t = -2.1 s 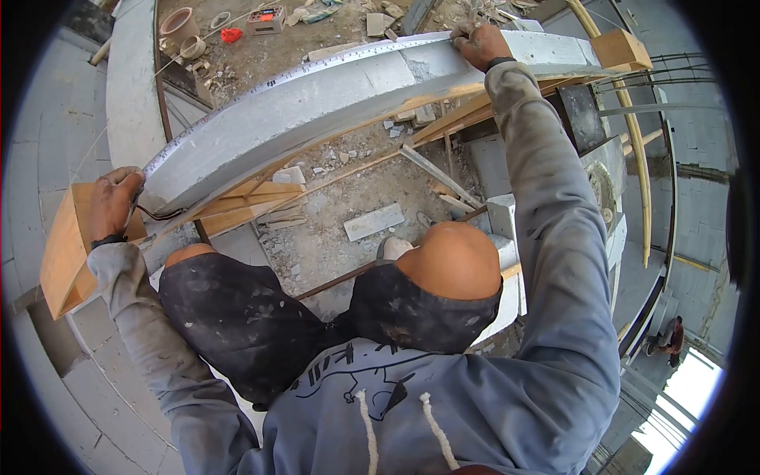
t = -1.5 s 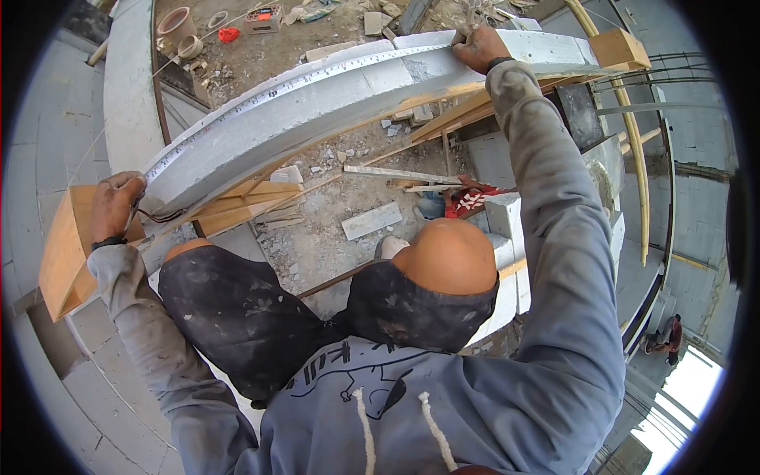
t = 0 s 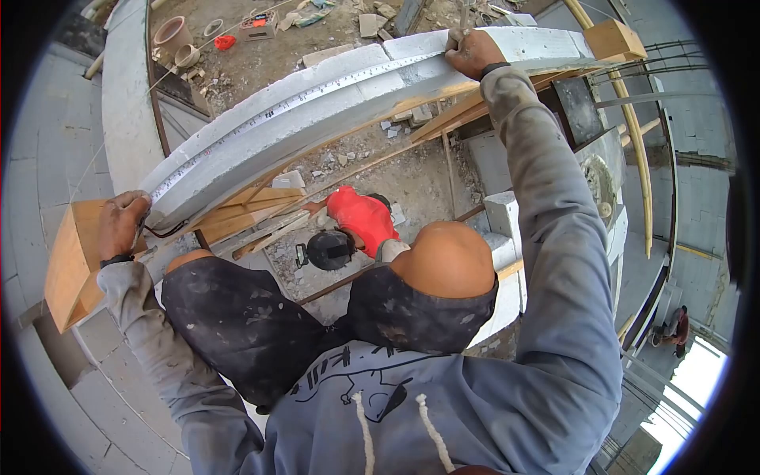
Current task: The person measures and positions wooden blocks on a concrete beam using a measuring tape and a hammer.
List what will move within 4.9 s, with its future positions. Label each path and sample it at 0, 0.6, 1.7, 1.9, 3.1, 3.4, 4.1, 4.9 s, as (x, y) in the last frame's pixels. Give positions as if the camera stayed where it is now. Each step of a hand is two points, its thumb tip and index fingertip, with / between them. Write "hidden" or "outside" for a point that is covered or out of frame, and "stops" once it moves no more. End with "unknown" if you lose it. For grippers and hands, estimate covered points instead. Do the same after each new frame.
tape measure: (273, 112) (292, 134) (291, 115) (291, 124) (275, 117) (275, 115) (274, 110) (266, 102)
left hand: (142, 199)/(144, 204) (158, 215)/(159, 217) (150, 206)/(152, 210) (152, 213)/(155, 216) (126, 218)/(124, 225) (125, 212)/(123, 211) (128, 205)/(126, 205) (122, 198)/(123, 201)
right hand: (449, 51)/(453, 48) (471, 77)/(472, 74) (460, 62)/(459, 56) (465, 70)/(464, 64) (440, 69)/(442, 65) (438, 70)/(441, 67) (436, 64)/(440, 60) (437, 63)/(440, 60)

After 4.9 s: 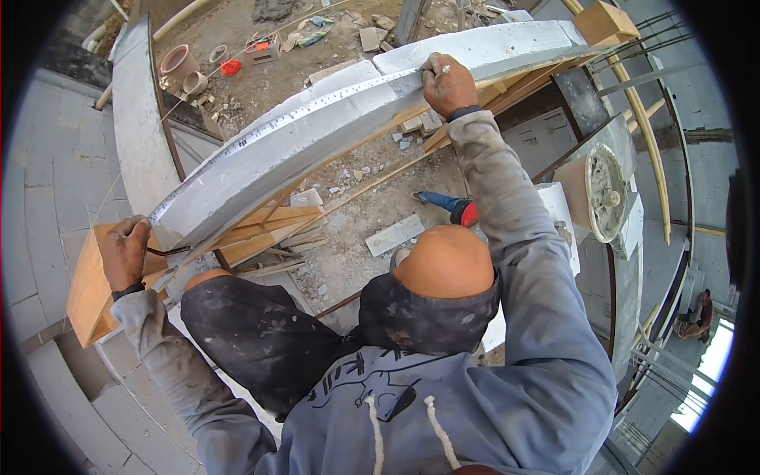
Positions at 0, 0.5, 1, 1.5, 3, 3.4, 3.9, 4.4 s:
tape measure: (266, 127) (276, 129) (275, 132) (277, 132) (308, 138) stops
left hand: (141, 221)/(142, 224) (144, 220)/(145, 225) (148, 219)/(147, 222) (151, 217)/(153, 222) (196, 216)/(194, 214) stops
right hand: (426, 72)/(428, 68) (433, 80)/(434, 75) (432, 81)/(432, 73) (429, 84)/(433, 73) (450, 78)/(450, 72) stops

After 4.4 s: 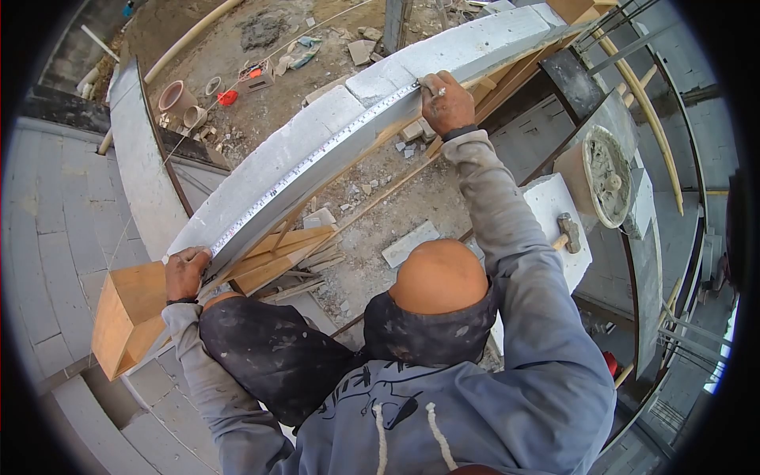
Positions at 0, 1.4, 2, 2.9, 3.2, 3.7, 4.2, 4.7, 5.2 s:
tape measure: (297, 171) (266, 166) (265, 165) (275, 173) (274, 169) (260, 161) (266, 173) (255, 157) (259, 164)
left hand: (206, 253)/(205, 253) (176, 252)/(175, 253) (176, 250)/(176, 250) (185, 253)/(183, 253) (183, 251)/(183, 251) (174, 244)/(175, 243) (180, 249)/(180, 249) (173, 240)/(173, 239) (178, 242)/(178, 240)
right hand: (425, 89)/(425, 83) (398, 80)/(401, 73) (398, 80)/(402, 74) (407, 90)/(409, 83) (409, 86)/(406, 78) (395, 72)/(395, 67) (402, 89)/(404, 79) (390, 66)/(391, 61) (395, 72)/(396, 66)

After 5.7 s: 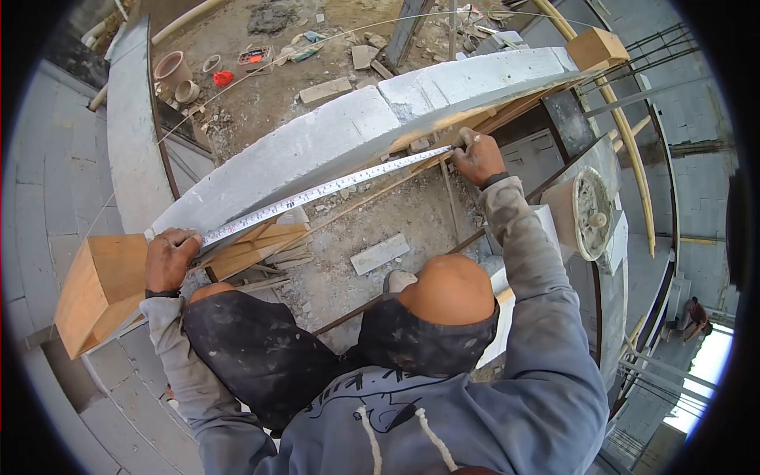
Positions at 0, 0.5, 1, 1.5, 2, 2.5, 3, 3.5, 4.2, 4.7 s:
tape measure: (318, 191) (334, 132) (326, 137) (332, 138) (333, 138) (334, 139) (333, 140) (332, 140) (331, 138) (327, 132)
left hand: (193, 239)/(190, 235) (209, 198)/(205, 199) unknown
right hand: (459, 147)/(460, 144) (466, 90)/(464, 85) (464, 94)/(463, 89) (462, 94)/(462, 90) (462, 95)/(463, 92) (462, 96)/(464, 92) (461, 94)/(463, 92) (460, 94)/(462, 90) stops

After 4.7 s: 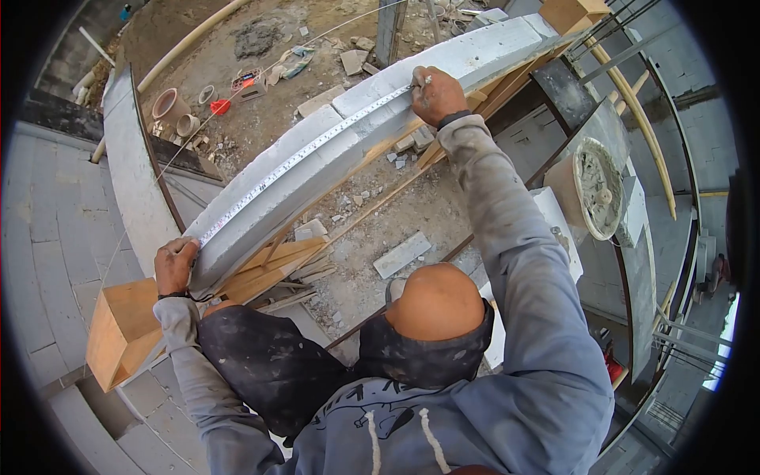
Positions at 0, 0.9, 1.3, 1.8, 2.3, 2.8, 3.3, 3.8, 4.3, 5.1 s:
tape measure: (287, 163) (287, 156) (287, 157) (284, 161) (309, 206) (306, 239) (263, 235) (250, 233) (492, 226) (430, 179)
left hand: (193, 243)/(192, 241) (192, 238)/(191, 237) (193, 240)/(191, 238) (193, 241)/(191, 238) (203, 258)/(201, 252) (225, 310)/(228, 302) (203, 293)/(197, 278) (263, 220)/(254, 194) (478, 191)/(480, 193) (249, 261)/(237, 251)
right hand: (419, 91)/(418, 82) (413, 79)/(413, 74) (415, 84)/(417, 78) (417, 87)/(416, 78) (450, 153)/(451, 147) (443, 145)/(442, 142) (409, 133)/(407, 127) (358, 198)/(358, 180) (489, 226)/(492, 198) (419, 192)/(422, 186)

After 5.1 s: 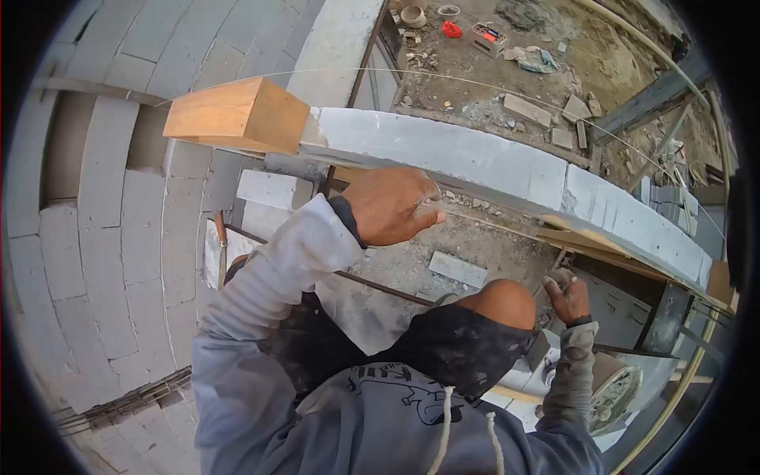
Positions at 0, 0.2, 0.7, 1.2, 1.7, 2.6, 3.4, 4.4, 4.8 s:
tape measure: (558, 280) hidden hidden hidden hidden hidden (557, 378) stops
rectangular wooden box frame: hidden (224, 355) (224, 355) (249, 357) (201, 345) (339, 189) (536, 234) (524, 185) (513, 172)
left hand: (435, 212)/(428, 190) (248, 229)/(252, 218) (205, 357)/(199, 367) (226, 366)/(242, 371) (181, 363)/(192, 358) (134, 222)/(165, 230) (585, 226)/(544, 211) (575, 144)/(558, 123) (386, 190)/(362, 184)
right hand: (547, 282)/(551, 279) (506, 253)/(515, 261) (313, 214)/(323, 210) (294, 245)/(298, 241) (260, 240)/(264, 233) (518, 319)/(632, 321) (590, 273)/(611, 258) (573, 231)/(589, 228) (571, 234)/(561, 228)

